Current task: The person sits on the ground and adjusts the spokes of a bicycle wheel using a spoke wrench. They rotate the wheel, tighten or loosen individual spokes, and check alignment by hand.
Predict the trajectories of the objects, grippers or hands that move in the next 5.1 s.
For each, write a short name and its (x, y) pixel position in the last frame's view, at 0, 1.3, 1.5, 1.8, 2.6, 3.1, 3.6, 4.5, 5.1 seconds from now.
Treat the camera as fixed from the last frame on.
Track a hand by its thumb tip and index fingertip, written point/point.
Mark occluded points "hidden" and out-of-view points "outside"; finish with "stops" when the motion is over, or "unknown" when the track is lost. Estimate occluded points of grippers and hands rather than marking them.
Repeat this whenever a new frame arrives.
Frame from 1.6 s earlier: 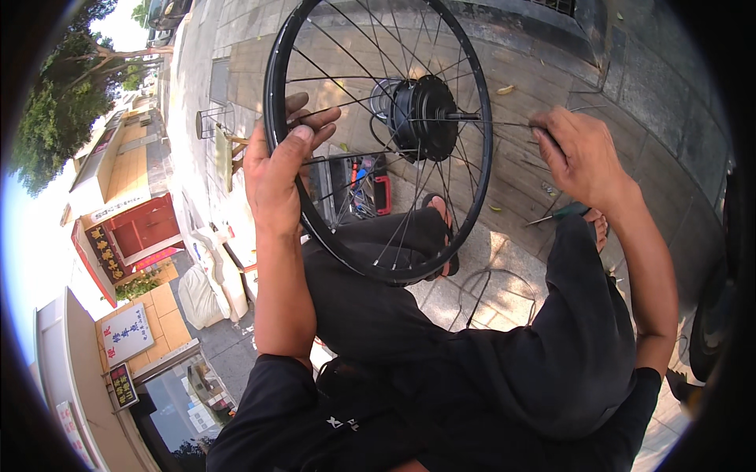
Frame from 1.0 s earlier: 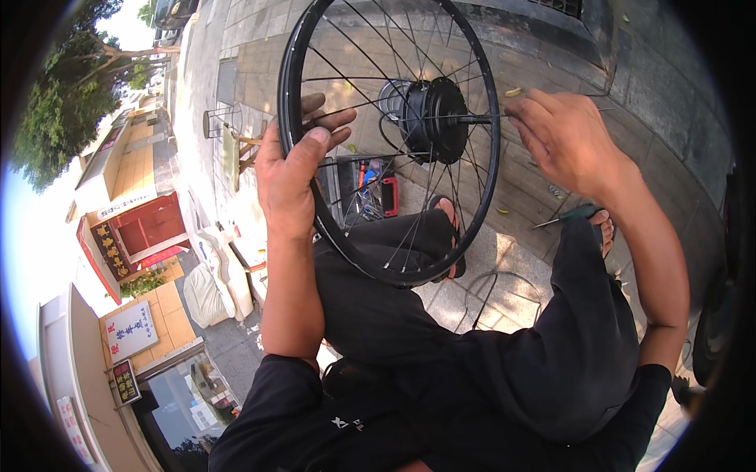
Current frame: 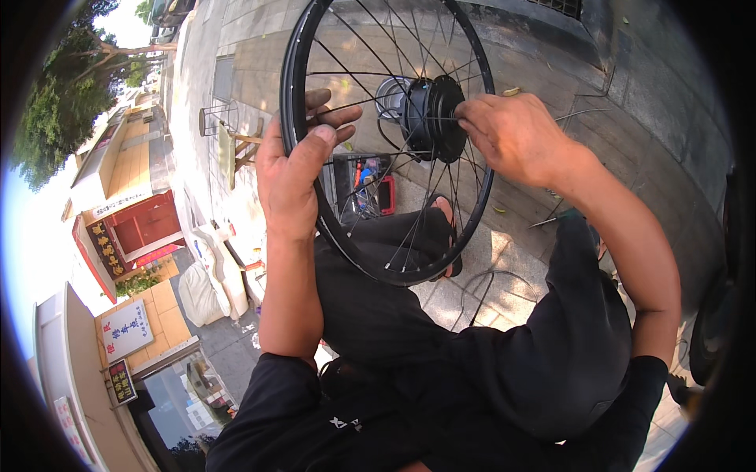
thin black spoke: hidden (559, 141) (559, 141) (562, 139) (498, 149) (494, 151) (498, 151) (472, 147) (458, 151)
left hand: (325, 126)/(326, 95) (309, 117)/(315, 96) (296, 122)/(306, 100) (298, 113)/(305, 93) (291, 114)/(301, 92) (291, 113)/(303, 90) (290, 114)/(302, 90) (295, 113)/(309, 85) (298, 109)/(312, 85)
right hand: (472, 129)/(473, 117) (590, 160)/(592, 157) (594, 166)/(596, 164) (603, 172)/(601, 166) (561, 166)/(558, 160) (553, 164)/(549, 155) (558, 164)/(554, 154) (534, 166)/(531, 151) (526, 173)/(527, 164)

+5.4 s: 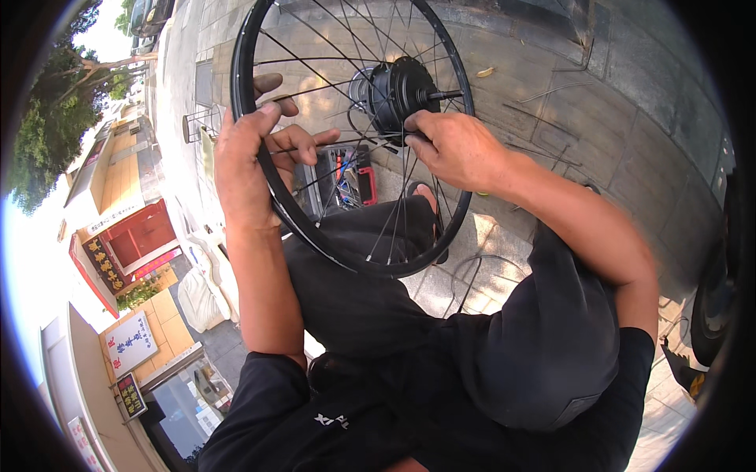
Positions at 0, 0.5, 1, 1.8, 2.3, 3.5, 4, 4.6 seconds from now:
thin black spoke: hidden hidden (538, 153) (504, 134) (479, 151) (471, 150) (464, 156) (436, 147)
left hand: (265, 110)/(276, 85) (258, 113)/(271, 82) (238, 125)/(257, 93) (243, 120)/(259, 90) (238, 121)/(255, 88) stops
right hand: (425, 143)/(426, 130) (425, 119)/(436, 142) (573, 168)/(575, 161) (553, 167)/(553, 162) (532, 170)/(534, 163) (527, 166)/(529, 159) (516, 174)/(519, 166) (509, 166)/(515, 161)

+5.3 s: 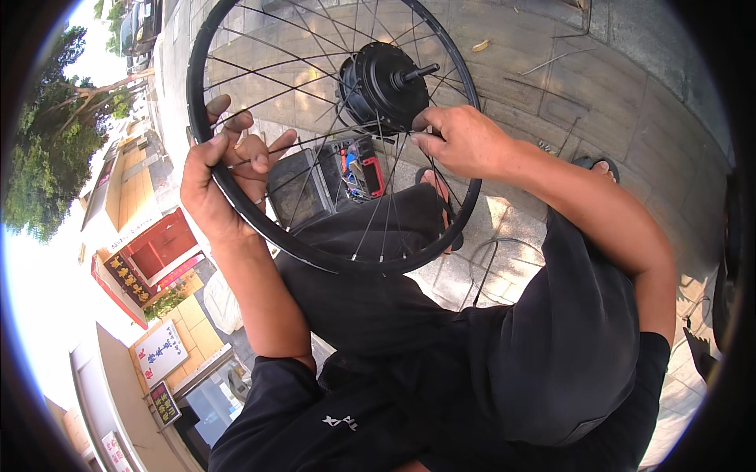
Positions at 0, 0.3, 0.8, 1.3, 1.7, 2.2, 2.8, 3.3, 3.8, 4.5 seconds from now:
black bicycle wheel with hub motor: (337, 120) (335, 121) (340, 120) (351, 114) (344, 116) (351, 126) (354, 130) (358, 134) (359, 128) (358, 116)
thin black spoke: (369, 133) (393, 133) (392, 128) hidden hidden hidden hidden hidden hidden hidden
thin black spoke: hidden hidden hidden (561, 148) (568, 141) (469, 105) (440, 107) (432, 110) (388, 134) (389, 141)
left hand: (213, 144)/(229, 100) (212, 144)/(228, 99) (216, 144)/(231, 96) (209, 143)/(226, 101) (209, 138)/(228, 94) (207, 158)/(220, 118) (205, 155)/(219, 117) (203, 152)/(218, 118) (204, 151)/(221, 114) (206, 151)/(218, 109)
right hand: (427, 139)/(432, 130) (453, 146)/(457, 141) (455, 144)/(466, 136) (578, 136)/(586, 138) (579, 120)/(580, 130) (527, 83)/(519, 88) (486, 84)/(480, 90) (468, 95)/(466, 98) (429, 117)/(433, 112) (434, 130)/(446, 127)

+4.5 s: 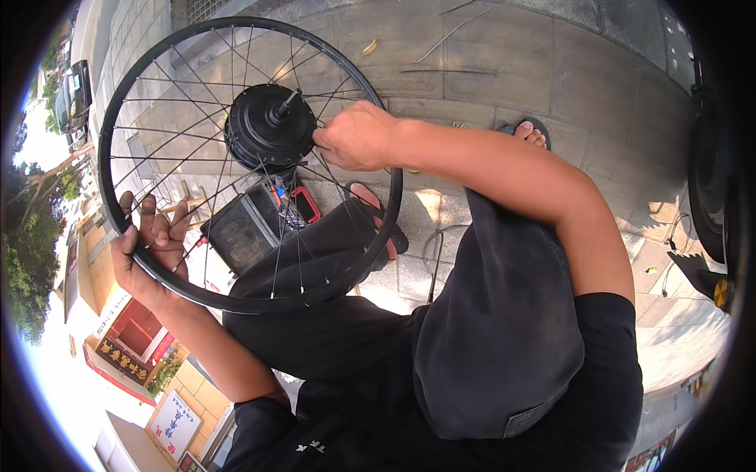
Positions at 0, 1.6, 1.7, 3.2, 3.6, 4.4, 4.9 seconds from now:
thin black spoke: (449, 71) (362, 91) (361, 89) hidden hidden hidden hidden
left hand: (130, 235)/(132, 192) (130, 244)/(130, 200) (130, 244)/(129, 200) (114, 203)/(128, 169) (112, 194)/(128, 159) (112, 198)/(129, 163) (109, 199)/(123, 166)
right hand: (333, 147)/(346, 140) (405, 77)/(410, 70) (405, 77)/(410, 70) (355, 38)/(354, 31) (355, 43)/(353, 37) (340, 54)/(344, 50) (319, 97)/(325, 89)

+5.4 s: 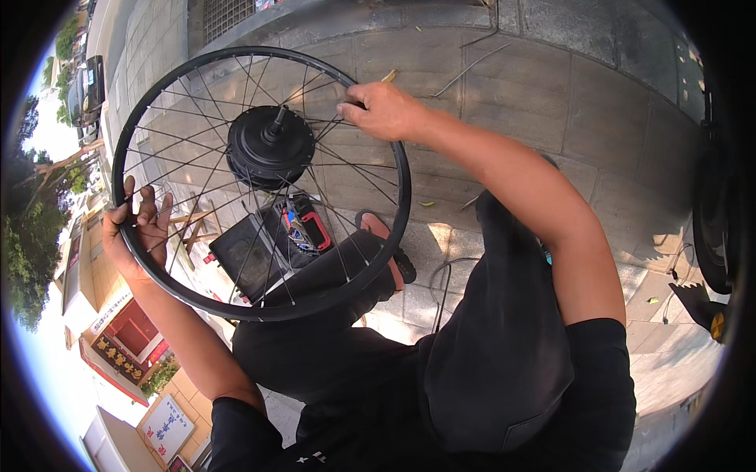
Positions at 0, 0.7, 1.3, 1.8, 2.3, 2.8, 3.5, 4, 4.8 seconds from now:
black bicycle wheel with hub motor: (263, 179) (248, 183) (245, 182) (227, 191) (252, 312) (235, 316) (165, 282) (215, 298) (241, 266)
green-handled screwdriver: (491, 189) (491, 189) (491, 189) (491, 189) (491, 189) (491, 189) (491, 189) (528, 135) (151, 390)
left hand: (121, 210)/(136, 175) (123, 207)/(137, 174) (123, 203)/(134, 171) (130, 190)/(150, 165) (158, 285)/(179, 241) (145, 287)/(173, 267) (144, 313)/(166, 286) (161, 287)/(192, 258) (144, 241)/(160, 215)
right hand: (342, 111)/(352, 109) (471, 112)/(474, 106) (466, 163)/(462, 157) (466, 129)/(462, 117) (142, 325)/(150, 296) (158, 320)/(141, 278) (510, 168)/(502, 165) (550, 128)/(554, 104) (146, 285)/(148, 250)

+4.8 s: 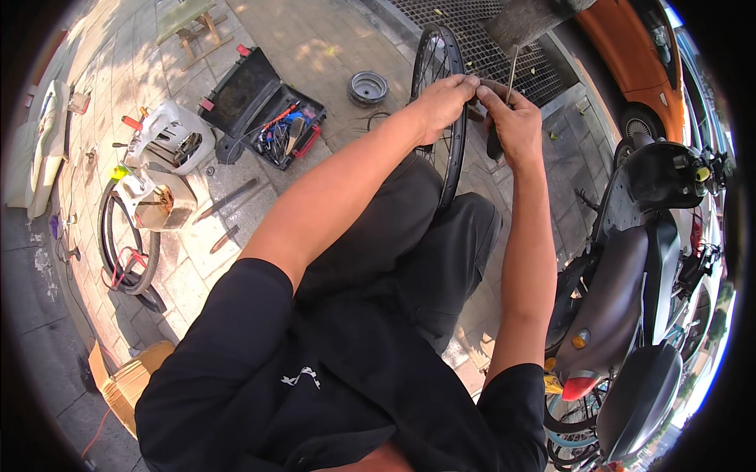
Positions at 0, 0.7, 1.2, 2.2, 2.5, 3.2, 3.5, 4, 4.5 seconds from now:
black bicycle wheel with hub motor: (437, 120) (460, 120) (471, 136) (469, 131) (469, 129) (464, 126) (463, 124) (451, 117) (453, 121)
green-handled screwdriver: (503, 106) (566, 266) (542, 86) (516, 137) (517, 138) (511, 133) (508, 131) (496, 113) (498, 114)
left hand: (477, 79)/(485, 91) (406, 75)/(418, 92) (411, 98)/(411, 107) (404, 104)/(409, 108) (389, 105)/(393, 110) (473, 107)/(474, 108) (483, 131)/(471, 123) (464, 115)/(454, 111) (451, 168)/(444, 158)
right hand: (483, 89)/(480, 85) (540, 336)/(509, 312) (599, 196)/(571, 173) (504, 123)/(507, 135) (506, 126)/(508, 134) (498, 121)/(501, 128) (497, 119)/(497, 130) (487, 113)/(490, 116) (493, 114)/(496, 120)

